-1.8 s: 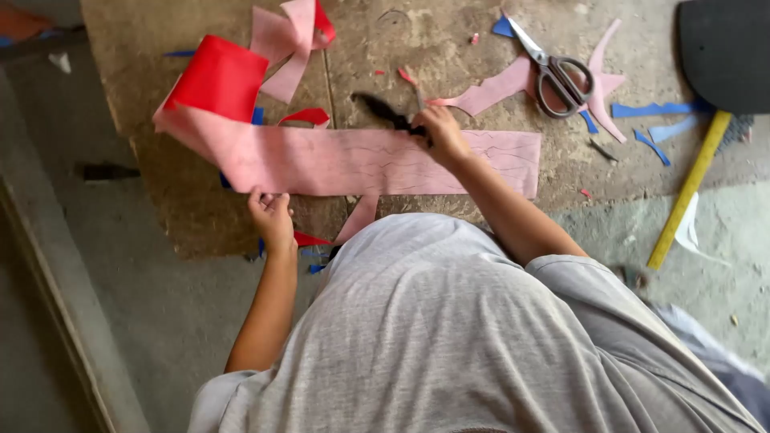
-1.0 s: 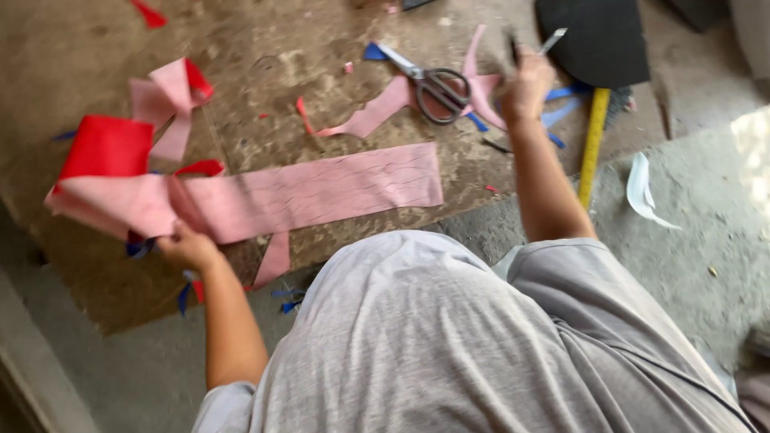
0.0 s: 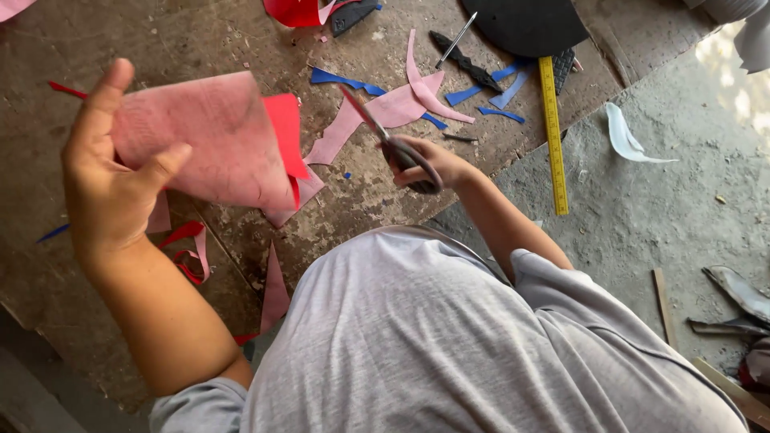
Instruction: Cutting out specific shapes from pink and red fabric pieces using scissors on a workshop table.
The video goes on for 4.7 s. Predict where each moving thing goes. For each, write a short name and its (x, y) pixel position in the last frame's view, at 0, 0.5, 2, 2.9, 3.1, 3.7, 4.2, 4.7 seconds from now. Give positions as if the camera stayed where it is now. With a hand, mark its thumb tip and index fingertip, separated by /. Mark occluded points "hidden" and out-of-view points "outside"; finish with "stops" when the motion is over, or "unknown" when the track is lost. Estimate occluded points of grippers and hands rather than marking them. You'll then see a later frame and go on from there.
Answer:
dark-handled scissors: (392, 144) (333, 220) (328, 227) (350, 197) (381, 181) (718, 55) (423, 158) (375, 246)
pink and red fabric strip with traced outlines: (211, 138) (242, 148) (299, 155) (344, 166) (343, 154) (421, 139) (329, 107) (278, 76)
left hand: (180, 147)/(107, 69) (224, 173)/(187, 77) (286, 183)/(274, 119) (321, 209)/(319, 128) (326, 196)/(295, 105) (352, 231)/(353, 194) (303, 130)/(265, 83) (288, 121)/(183, 51)
right hand: (395, 179)/(377, 152) (388, 222)/(360, 198) (390, 227)/(387, 214) (370, 224)/(352, 186) (361, 217)/(356, 162) (491, 24)/(535, 15) (420, 140)/(420, 148) (389, 251)/(363, 215)

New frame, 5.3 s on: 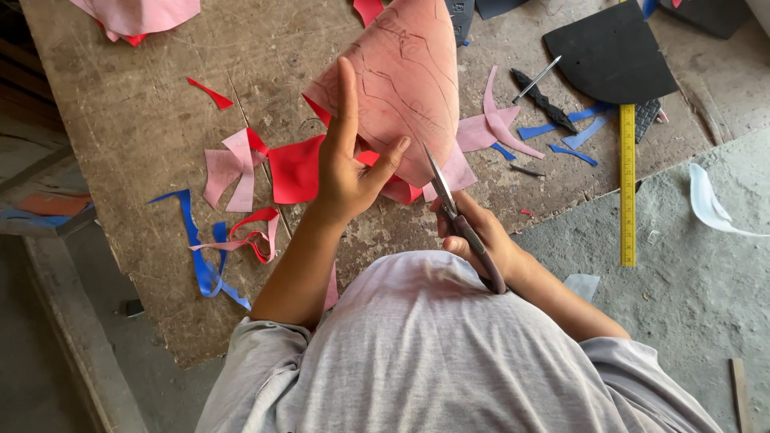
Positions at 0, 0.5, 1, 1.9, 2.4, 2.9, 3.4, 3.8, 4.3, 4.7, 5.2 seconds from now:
dark-handled scissors: (457, 219) (452, 217) (458, 214) (442, 213) (446, 209) (454, 207) (449, 213) stops
pink and red fabric strip with traced outlines: (399, 87) (394, 93) (434, 109) (401, 107) (428, 106) (431, 100) (427, 103) (420, 107) (448, 116) (433, 122) (408, 120)
left hand: (405, 139)/(341, 70) (404, 140)/(343, 72) (430, 167)/(391, 90) (385, 152)/(342, 80) (408, 155)/(375, 72) (419, 156)/(384, 75) (415, 162)/(388, 74) (404, 171)/(394, 76) (418, 188)/(417, 89) (406, 189)/(416, 94) (398, 158)/(378, 65)
right hand: (449, 244)/(434, 212) (442, 241)/(429, 216) (442, 234)/(440, 217) (422, 231)/(426, 215) (428, 225)/(427, 207) (443, 226)/(431, 200) (437, 232)/(436, 221) (432, 232)/(433, 225) (437, 237)/(422, 192) (436, 239)/(437, 224) (436, 237)/(431, 218)

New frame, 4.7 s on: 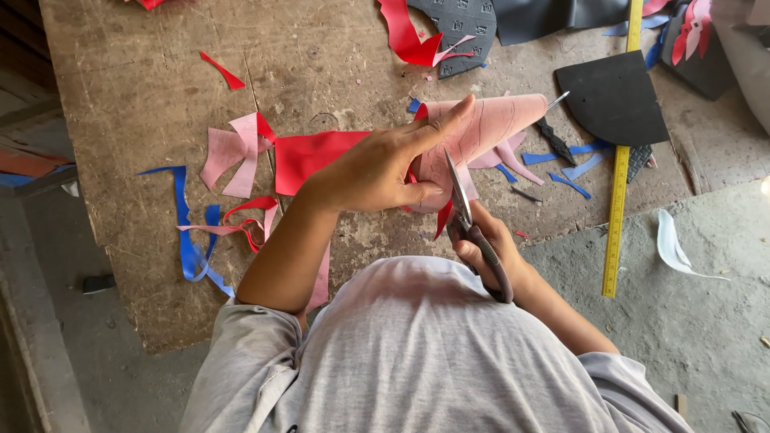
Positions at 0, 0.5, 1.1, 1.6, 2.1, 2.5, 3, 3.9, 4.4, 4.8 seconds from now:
pink and red fabric strip with traced outlines: (475, 132) (454, 126) (455, 102) (451, 126) (450, 148) (437, 135) (451, 106) (444, 116) stops
left hand: (433, 194)/(467, 102) (434, 162)/(436, 68) (452, 163)/(438, 88) (426, 177)/(448, 110) (421, 186)/(441, 118) (418, 177)/(415, 82) (444, 185)/(414, 94) (421, 175)/(417, 86) (421, 197)/(427, 97) (424, 173)/(423, 92)
right hand: (459, 246)/(454, 233) (460, 245)/(450, 226) (459, 224)/(439, 206) (456, 247)/(443, 214) (453, 258)/(447, 230) (459, 252)/(448, 229) (460, 242)/(437, 207) (454, 245)/(445, 220) (449, 251)/(445, 232) (452, 245)/(447, 231)

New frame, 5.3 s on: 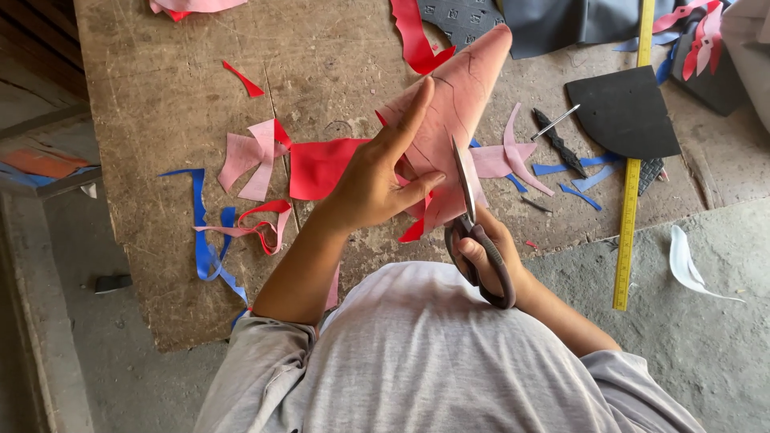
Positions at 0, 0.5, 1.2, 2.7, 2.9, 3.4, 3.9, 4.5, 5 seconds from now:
dark-handled scissors: (473, 225) (469, 223) (470, 226) (469, 217) (467, 220) (466, 222) (468, 212) (475, 209) (481, 204)
pink and red fabric strip with traced outlines: (448, 114) (431, 99) (472, 127) (445, 107) (448, 106) (437, 107) (459, 100) (460, 121) (460, 140)
left hand: (441, 178)/(423, 89) (436, 155)/(406, 74) (436, 193)/(452, 104) (419, 164)/(420, 87) (420, 177)/(431, 97) (423, 161)/(418, 94) (440, 163)/(411, 96) (445, 178)/(448, 114) (441, 196)/(454, 130)
right hand: (463, 243)/(448, 229) (459, 243)/(451, 222) (456, 248)/(449, 227) (463, 243)/(443, 213) (461, 247)/(443, 217) (460, 249)/(440, 220) (468, 238)/(441, 197) (467, 233)/(451, 202) (464, 224)/(462, 201)

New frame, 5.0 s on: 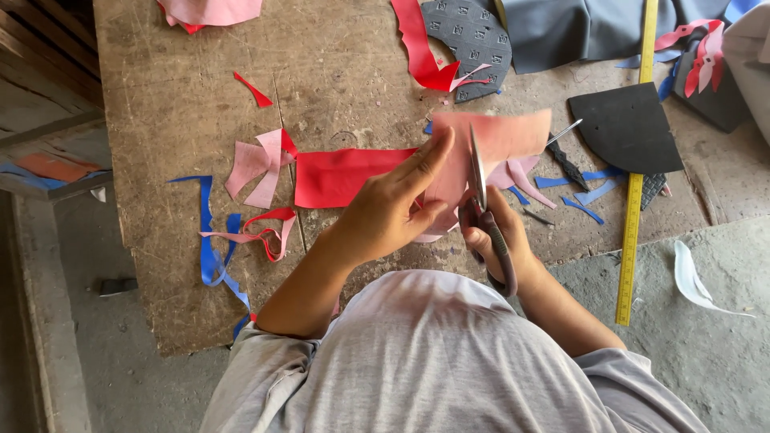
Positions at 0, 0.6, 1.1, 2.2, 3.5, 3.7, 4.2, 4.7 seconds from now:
dark-handled scissors: (484, 214) (494, 192) (490, 205) (444, 224) (451, 227) (453, 228) (455, 236) (453, 229)
pink and red fabric strip with traced outlines: (463, 150) (446, 176) (440, 252) (404, 156) (413, 153) (416, 154) (411, 162) (422, 151)
left hand: (444, 205)/(457, 141) (440, 216)/(420, 139) (429, 263)/(457, 204) (412, 170)/(389, 136) (419, 207)/(403, 121) (414, 213)/(408, 124) (414, 182)/(415, 129) (431, 173)/(406, 130)
right hand: (466, 233)/(465, 210) (466, 216)/(471, 171) (464, 216)/(465, 179) (423, 246)/(422, 219) (437, 252)/(435, 236) (439, 251)/(436, 232) (439, 258)/(433, 237) (448, 245)/(428, 219)

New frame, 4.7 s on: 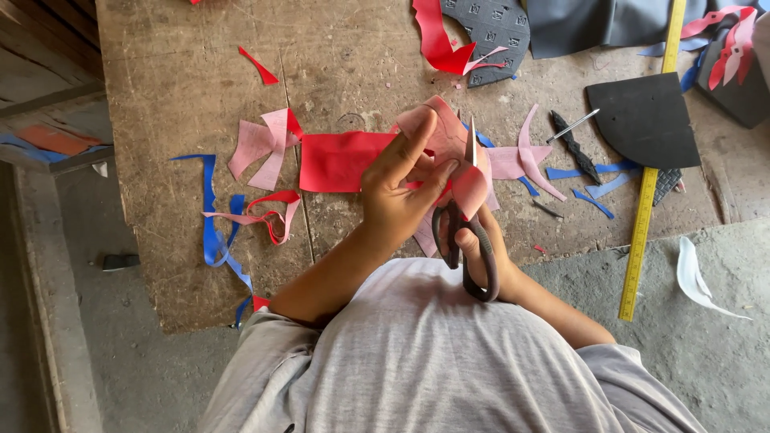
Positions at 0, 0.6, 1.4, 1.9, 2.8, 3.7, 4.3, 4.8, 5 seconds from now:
pink and red fabric strip with traced outlines: (439, 138) (427, 130) (435, 135) (429, 138) (442, 128) (438, 125) (442, 127) (446, 114) (447, 102)
left hand: (447, 162)/(424, 115) (429, 165)/(429, 102) (445, 167)/(429, 88) (436, 175)/(431, 87) (430, 186)/(438, 94) (434, 148)/(422, 110) (446, 166)/(436, 104) (442, 165)/(437, 89) (440, 173)/(445, 91)
right hand: (460, 237)/(439, 208) (457, 244)/(442, 208) (470, 255)/(445, 217) (460, 248)/(440, 212) (456, 249)/(451, 227) (459, 248)/(442, 212) (459, 239)/(445, 208) (458, 245)/(445, 208) (459, 249)/(444, 209)

